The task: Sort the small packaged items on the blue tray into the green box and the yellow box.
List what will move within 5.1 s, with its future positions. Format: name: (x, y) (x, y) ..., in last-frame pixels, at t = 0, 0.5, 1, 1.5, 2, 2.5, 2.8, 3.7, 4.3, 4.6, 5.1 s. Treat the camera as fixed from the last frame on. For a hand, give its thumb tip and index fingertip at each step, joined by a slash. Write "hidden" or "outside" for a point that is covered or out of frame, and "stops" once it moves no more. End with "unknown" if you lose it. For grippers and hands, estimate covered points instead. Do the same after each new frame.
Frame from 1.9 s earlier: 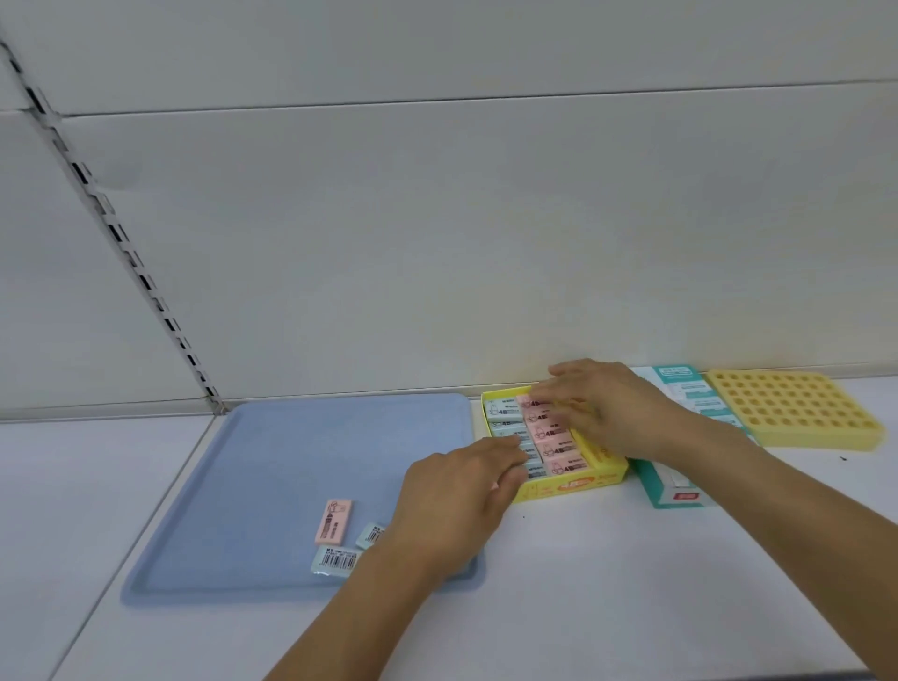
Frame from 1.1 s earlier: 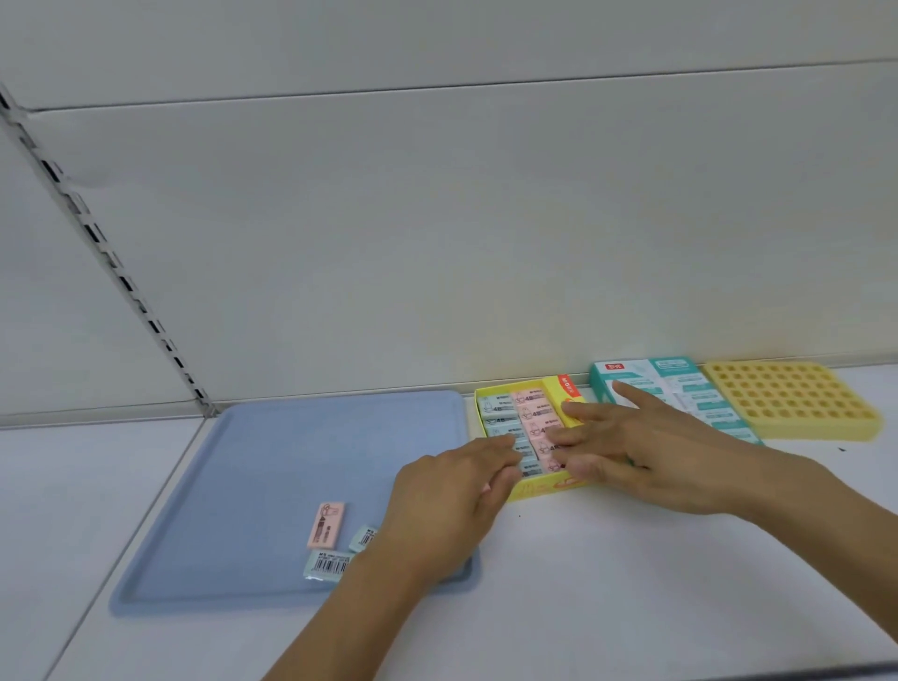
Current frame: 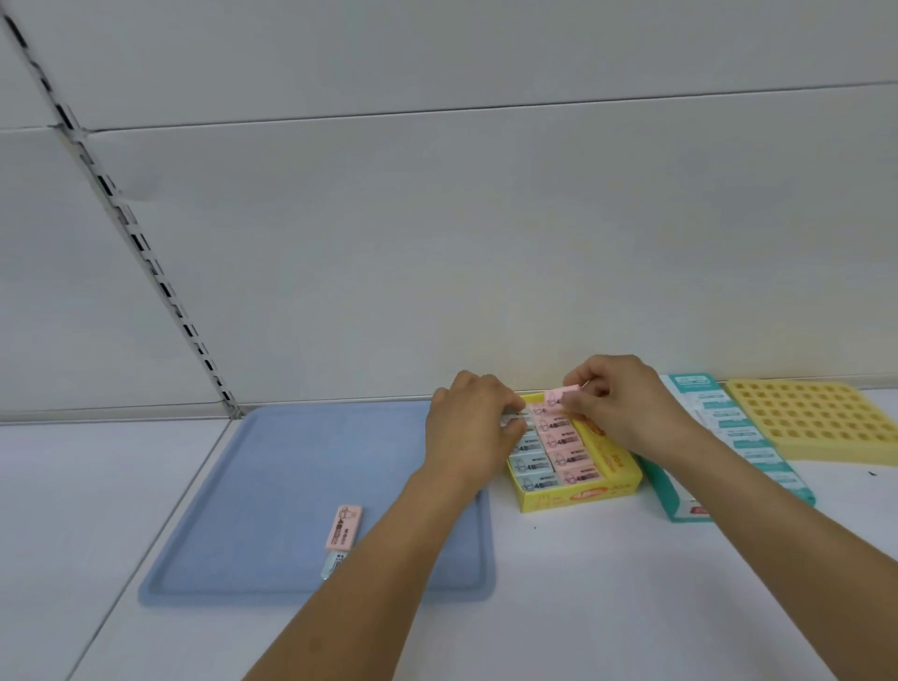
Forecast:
pink eraser: (561, 397) (544, 403) (543, 406) (542, 410) hidden hidden hidden hidden hidden hidden hidden
pink eraser: (344, 527) (344, 527) (344, 527) (346, 528) (443, 447) (436, 424) (416, 434) (524, 396) (554, 421) stops
light blue eraser: hidden hidden (449, 491) (449, 495) (510, 414) (503, 412) (538, 417) (529, 423) (523, 427) (515, 427) (515, 427)
left hand: (524, 409)/(524, 398) (514, 401)/(515, 401) (441, 397)/(444, 383) (372, 531)/(351, 515) (473, 403)/(484, 429) (479, 409)/(495, 396) (420, 416)/(439, 393) (508, 407)/(506, 388) (514, 418)/(511, 420) (443, 413)/(453, 399) (455, 531)/(415, 514)
right hand: (563, 392)/(564, 388) (546, 389)/(548, 396) (515, 407)/(510, 408) (445, 488)/(441, 480) (506, 420)/(513, 416) (513, 425)/(504, 400) (543, 428)/(541, 412) (527, 407)/(517, 392) (554, 414)/(543, 413) (532, 416)/(519, 411) (442, 471)/(446, 453)

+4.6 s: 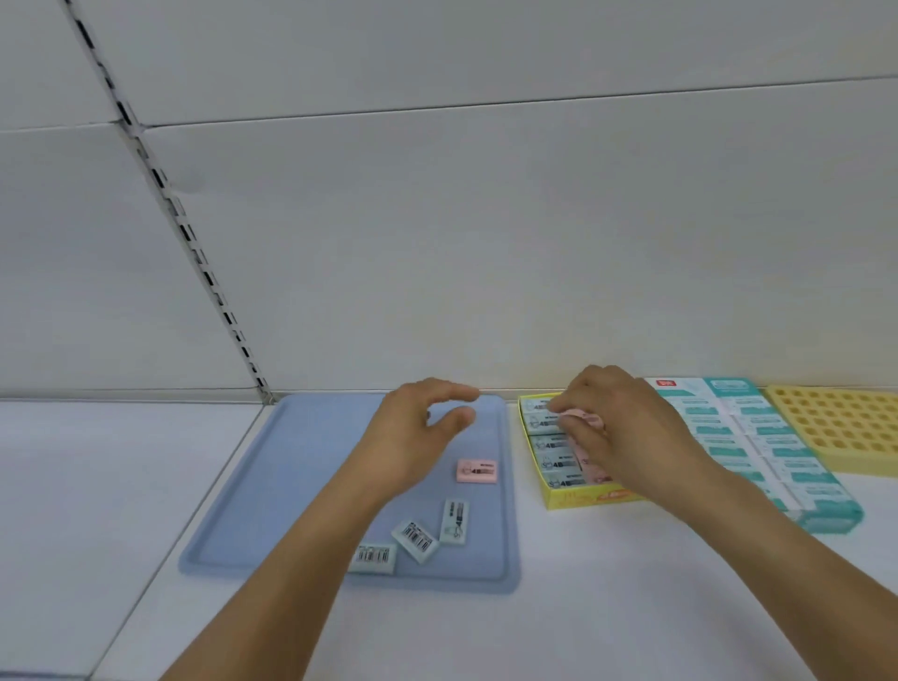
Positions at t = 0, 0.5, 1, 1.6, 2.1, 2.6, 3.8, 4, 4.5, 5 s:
pink eraser: (477, 470) (474, 470) (595, 439) (596, 434) (586, 436) stops
light blue eraser: (455, 521) (458, 519) (489, 459) (558, 434) (554, 439) hidden (549, 440) (549, 440) hidden hidden
light blue eraser: (415, 539) (415, 539) (415, 539) (415, 539) (415, 539) (415, 539) (557, 470) (564, 470) (564, 470) (564, 460)
light blue eraser: (373, 557) (373, 557) (373, 557) (373, 557) (373, 557) (373, 557) (497, 445) (509, 442) (570, 447) (608, 462)
left hand: (470, 407)/(480, 394) (479, 524)/(440, 506) (500, 470)/(490, 460) (571, 440)/(557, 420) (548, 436)/(536, 446) (404, 499)/(409, 485) (498, 452)/(505, 438) (510, 453)/(503, 439) (546, 451)/(558, 438) (559, 460)/(560, 444)
right hand: (560, 414)/(546, 408) (467, 465)/(471, 447) (593, 441)/(588, 425) (596, 430)/(585, 413) (597, 434)/(589, 439) (466, 493)/(464, 495) (576, 474)/(562, 478) (583, 449)/(565, 451) (581, 429)/(585, 443) (609, 460)/(601, 441)

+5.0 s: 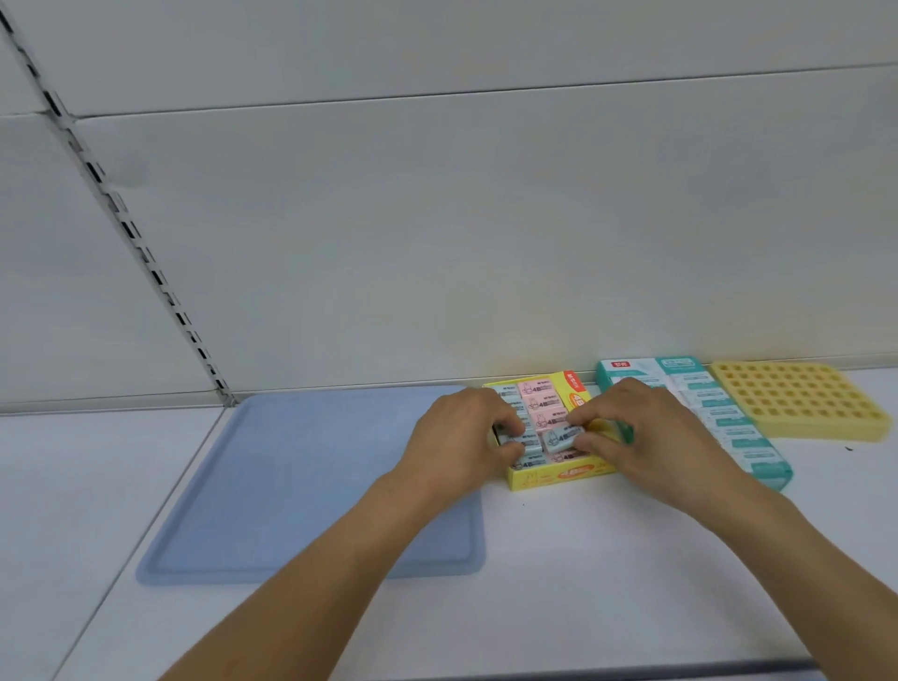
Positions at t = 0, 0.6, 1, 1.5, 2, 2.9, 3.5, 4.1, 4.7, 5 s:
yellow eraser box: (549, 428) (543, 423) (547, 426) (556, 425) (554, 411) (581, 402) (571, 404) (568, 402) (570, 410) (570, 410)
left hand: (522, 441)/(522, 426) (561, 463)/(528, 395) (559, 493)/(532, 397) (559, 495)/(525, 374) (603, 459)/(564, 374) (630, 437)/(621, 388) (585, 440)/(537, 365) (587, 445)/(537, 368) (594, 442)/(599, 408) (598, 439)/(597, 406)
right hand: (568, 438)/(561, 421) (561, 451)/(536, 398) (564, 469)/(548, 394) (629, 457)/(696, 386) (643, 456)/(710, 389) (677, 467)/(704, 388) (586, 466)/(601, 436) (590, 439)/(576, 402) (576, 370)/(604, 378) (576, 384)/(597, 386)

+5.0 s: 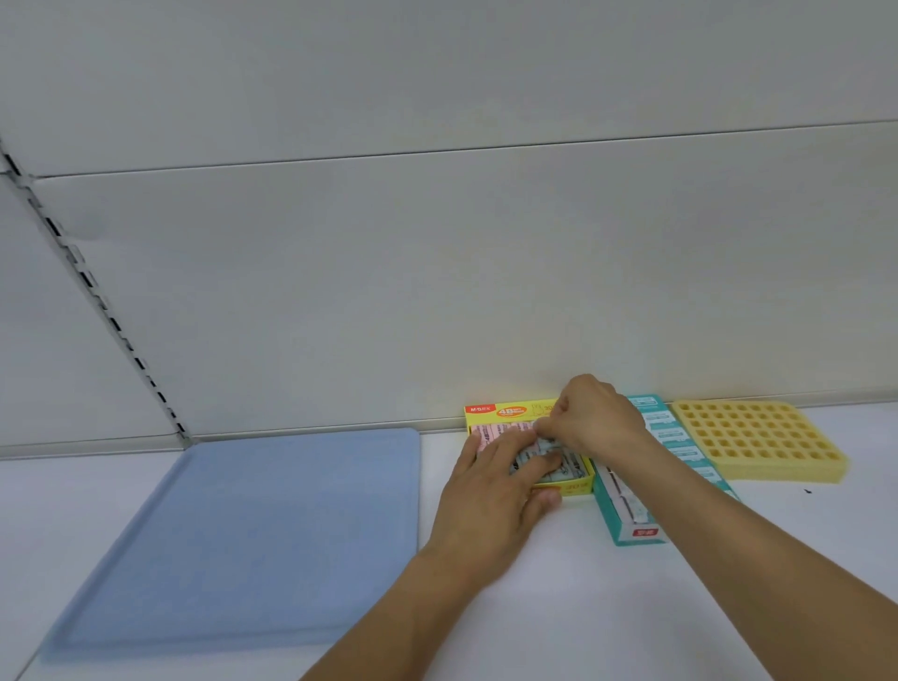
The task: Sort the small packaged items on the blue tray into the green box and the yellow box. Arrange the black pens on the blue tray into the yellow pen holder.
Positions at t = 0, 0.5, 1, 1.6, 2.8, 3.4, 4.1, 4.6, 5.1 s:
yellow pen holder: (759, 438) (759, 438) (759, 438) (759, 438) (785, 428) (487, 426) (414, 454) (388, 454) (388, 454)
blue plastic tray: (262, 539) (262, 539) (262, 539) (262, 539) (262, 539) (228, 544) (120, 546) (162, 515) (162, 515)
left hand: (554, 485)/(556, 449) (542, 481)/(547, 458) (541, 488)/(544, 461) (546, 483)/(537, 436) (588, 482)/(505, 392) (395, 515)/(396, 463) (281, 526)/(302, 478) outside/(160, 639) unknown
right hand: (536, 426)/(557, 427) (567, 430)/(569, 437) (571, 440)/(571, 448) (566, 487)/(590, 489) (769, 471)/(767, 378) (476, 505)/(472, 365) (395, 489)/(397, 425) outside/(194, 663) outside

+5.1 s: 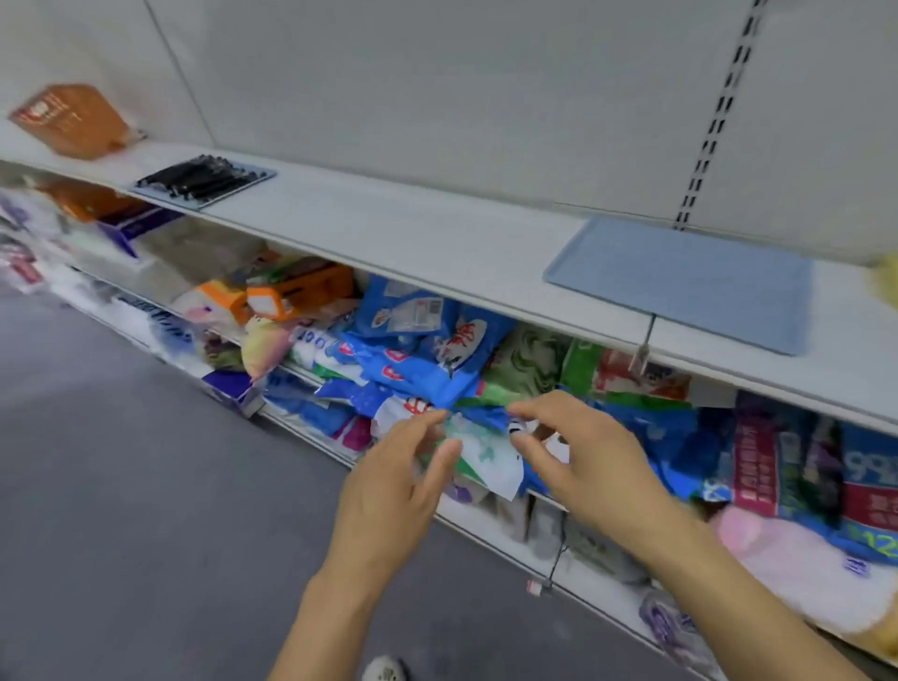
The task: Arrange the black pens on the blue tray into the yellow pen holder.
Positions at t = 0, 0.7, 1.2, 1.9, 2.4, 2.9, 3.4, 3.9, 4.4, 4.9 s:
blue tray of black pens: (201, 180) (201, 180) (201, 180) (193, 186) (161, 182) (115, 204) (68, 274) (124, 328) (264, 431) (545, 444)
left hand: (459, 444)/(455, 412) (78, 329)/(88, 316) (85, 197)/(93, 191) (161, 161)/(176, 176) (150, 156)/(168, 173) (103, 173)/(135, 166) (86, 235)/(104, 220) (157, 273)/(189, 255) (296, 339)/(338, 317) (501, 339)/(531, 309)
right hand: (512, 435)/(503, 410) (110, 312)/(110, 306) (127, 179)/(128, 179) (217, 182)/(214, 203) (169, 176)/(162, 199) (104, 210)/(135, 221) (21, 303)/(45, 322) (59, 386)/(69, 406) (188, 556)/(215, 628) (680, 605)/(813, 675)

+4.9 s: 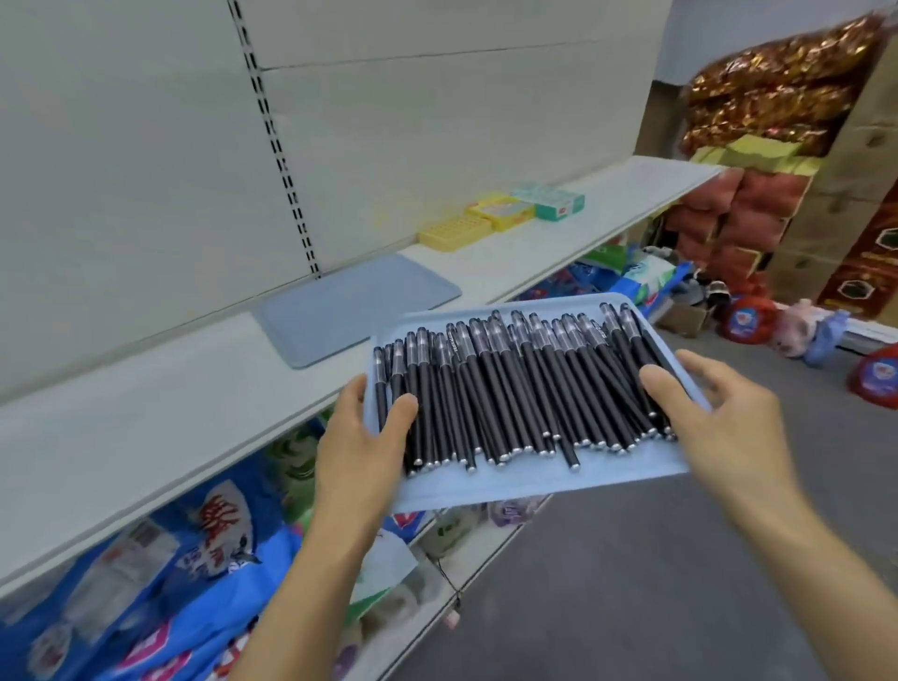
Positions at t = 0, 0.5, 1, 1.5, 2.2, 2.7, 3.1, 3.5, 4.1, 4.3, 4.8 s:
blue tray of black pens: (522, 400) (389, 287) (356, 296) (380, 278) stops
bunch of black pens: hidden hidden hidden hidden (357, 241) (397, 230) (402, 227) (399, 220) (403, 219) stops
black pen: hidden hidden hidden hidden hidden (427, 177) (425, 189) (418, 201) stops
black pen: hidden hidden hidden hidden hidden hidden hidden hidden (444, 171) (439, 183) (428, 196)
left hand: (412, 390)/(381, 363) (301, 300)/(304, 297) (281, 327)/(269, 348) (327, 265)/(299, 276) (362, 242)/(375, 248) (401, 224)/(411, 230) (399, 211)/(411, 219) (401, 210)/(409, 211) (405, 205)/(417, 207) stops
right hand: (646, 365)/(663, 345) (454, 257)/(464, 257) (406, 264)/(416, 273) (427, 256)/(431, 252) (412, 222)/(407, 235) (423, 173)/(425, 184) (421, 183)/(425, 194) (415, 203)/(424, 206) (440, 161)/(442, 170) (437, 175)/(436, 181) (423, 196)/(433, 199)

